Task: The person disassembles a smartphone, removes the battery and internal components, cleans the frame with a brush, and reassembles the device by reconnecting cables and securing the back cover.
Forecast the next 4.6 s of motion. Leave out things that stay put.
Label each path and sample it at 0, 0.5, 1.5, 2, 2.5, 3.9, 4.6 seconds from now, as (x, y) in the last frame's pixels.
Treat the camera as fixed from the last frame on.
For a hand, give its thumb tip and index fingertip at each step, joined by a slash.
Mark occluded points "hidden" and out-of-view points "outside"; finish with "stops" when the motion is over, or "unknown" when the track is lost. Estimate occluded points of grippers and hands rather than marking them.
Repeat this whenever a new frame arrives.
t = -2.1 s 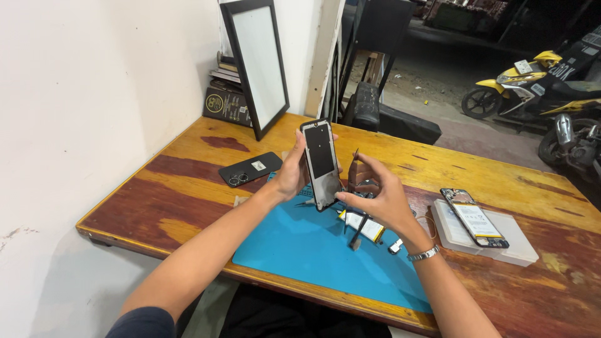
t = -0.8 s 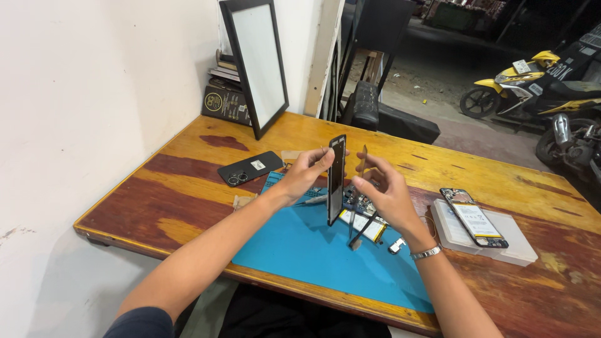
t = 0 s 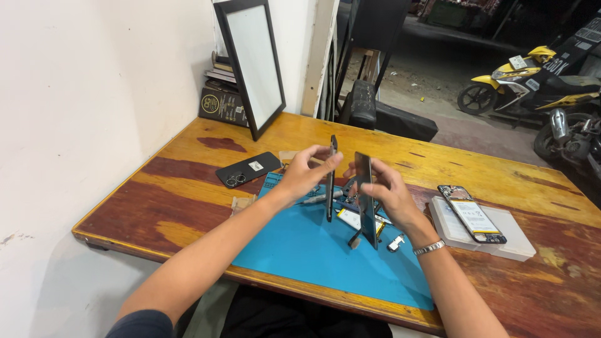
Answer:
phone midframe with orange flex cable: (332, 178) (339, 175) (346, 175) (332, 162) (333, 161) (341, 162) (340, 168)
black phone display panel: (366, 200) (365, 209) (365, 208) (353, 198) (353, 195) (348, 190) (354, 187)
left hand: (338, 158)/(335, 153) (340, 172)/(329, 149) (330, 168)/(326, 167) (316, 157)/(325, 160) (315, 150)/(326, 156) (326, 149)/(334, 148) (335, 152)/(334, 150)
right hand: (364, 187)/(351, 166) (354, 202)/(350, 177) (349, 201)/(351, 176) (351, 191)/(353, 162) (349, 181)/(359, 163) (343, 179)/(353, 164) (352, 174)/(362, 157)

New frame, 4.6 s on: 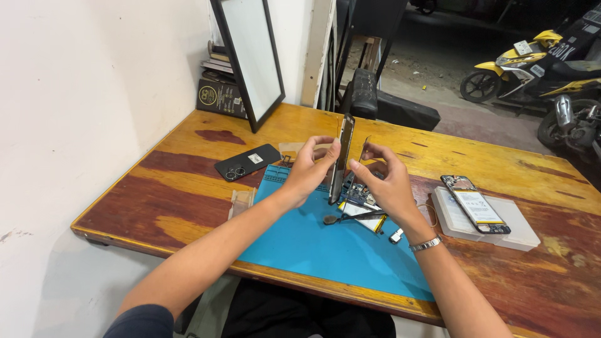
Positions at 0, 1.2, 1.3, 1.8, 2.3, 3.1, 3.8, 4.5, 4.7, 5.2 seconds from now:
phone midframe with orange flex cable: (341, 160) (345, 171) (347, 173) (351, 180) (351, 181) (354, 175) (348, 163) (330, 162) (328, 163) (324, 167)
black phone display panel: (355, 178) (353, 185) (354, 183) (355, 181) (353, 181) (352, 172) (350, 163) (332, 162) (329, 163) (325, 167)
left hand: (336, 144)/(334, 141) (347, 156)/(349, 163) (349, 158)/(353, 164) (350, 168)/(357, 163) (350, 170)/(352, 159) (339, 153)/(346, 159) (354, 178)/(360, 158) (309, 158)/(344, 159) (305, 164)/(347, 174) (295, 176)/(344, 170)
right hand: (353, 165)/(363, 148) (351, 167)/(356, 151) (353, 165)/(360, 149) (356, 164)/(361, 145) (355, 167)/(354, 152) (373, 154)/(364, 145) (360, 161)/(358, 139) (315, 226)/(326, 155) (315, 220)/(321, 160) (308, 222)/(315, 166)

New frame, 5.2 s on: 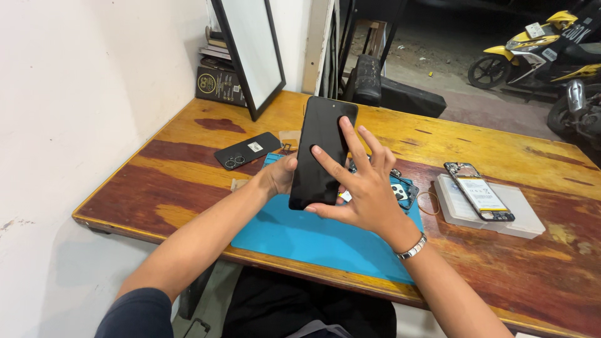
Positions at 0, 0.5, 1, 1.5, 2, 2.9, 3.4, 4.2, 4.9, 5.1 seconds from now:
phone midframe with orange flex cable: (322, 154) (332, 157) (338, 163) (350, 172) (336, 153) (341, 229) (336, 229) (336, 230) (313, 229) (303, 223)
black phone display panel: (323, 154) (334, 157) (340, 163) (354, 173) hidden hidden hidden hidden hidden hidden
black long-handled brush: (348, 202) (348, 202) (348, 202) (348, 202) (348, 202) (393, 160) (405, 156) (407, 192) (407, 173) (407, 173)
blue phone motherboard: (357, 179) (357, 179) (357, 179) (357, 179) (357, 179) (357, 179) (357, 179) (357, 179) (358, 166) (337, 177)
left hand: (292, 163)/(343, 157) (317, 167)/(351, 157) (326, 170)/(358, 165) (352, 181)/(369, 178) (322, 181)/(341, 145) (330, 251)/(349, 209) (322, 252)/(345, 210) (340, 231)/(335, 210) (304, 238)/(309, 207) (294, 233)/(291, 196)
right hand: (306, 209)/(313, 153) (358, 149)/(380, 122) (373, 137)/(361, 148) (385, 139)/(381, 132) (356, 193)/(355, 183) (379, 164)/(382, 163) (395, 151)/(399, 149) (391, 184)/(385, 167) (364, 178)/(369, 164) (348, 194)/(340, 173)

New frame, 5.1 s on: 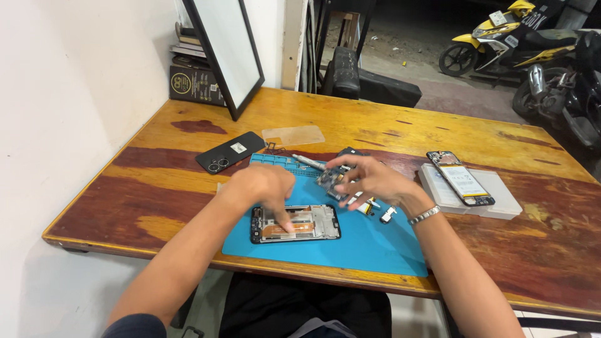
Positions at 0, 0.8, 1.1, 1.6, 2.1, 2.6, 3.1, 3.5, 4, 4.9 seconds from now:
blue phone motherboard: (335, 181) (332, 184) (334, 204) (344, 202) (340, 201) (349, 201) (352, 192) (338, 168) (344, 174) (348, 177)
left hand: (287, 235)/(281, 197) (330, 209)/(319, 170) (312, 225)/(313, 193) (315, 227)/(318, 196) (314, 222)/(316, 194) (317, 224)/(323, 194) (324, 221)/(325, 185) (309, 196)/(309, 160) (332, 204)/(323, 162) (322, 216)/(324, 210)
right hand: (338, 191)/(328, 170) (333, 186)/(330, 170) (334, 172)/(338, 176) (352, 233)/(351, 229) (340, 245)/(348, 233) (342, 244)/(341, 240) (349, 239)/(346, 212) (332, 237)/(319, 198) (329, 178)/(327, 171) (331, 177)/(331, 175)

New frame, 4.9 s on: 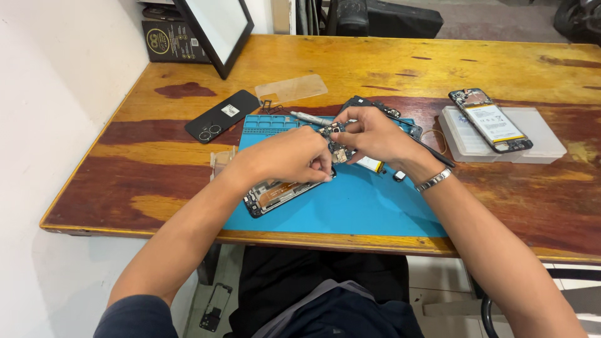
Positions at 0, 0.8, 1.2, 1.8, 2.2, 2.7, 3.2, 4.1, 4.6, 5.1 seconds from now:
blue phone motherboard: (338, 143) (331, 164) (316, 158) (310, 146) (311, 146) (310, 150) (310, 153) (316, 159) stops
left hand: (325, 181)/(327, 174) (322, 183)/(322, 175) (319, 163)/(312, 149) (310, 148)/(311, 142) (313, 150)/(309, 142) (311, 154)/(309, 149) (316, 157)/(308, 149) (323, 164)/(327, 149) (323, 165)/(324, 151) (323, 163)/(322, 152)
right hand: (333, 135)/(334, 132) (321, 157)/(316, 154) (322, 147)/(319, 145) (341, 154)/(335, 152) (337, 180)/(340, 177) (329, 169)/(329, 168) (337, 186)/(337, 174) (341, 181)/(342, 174) stops

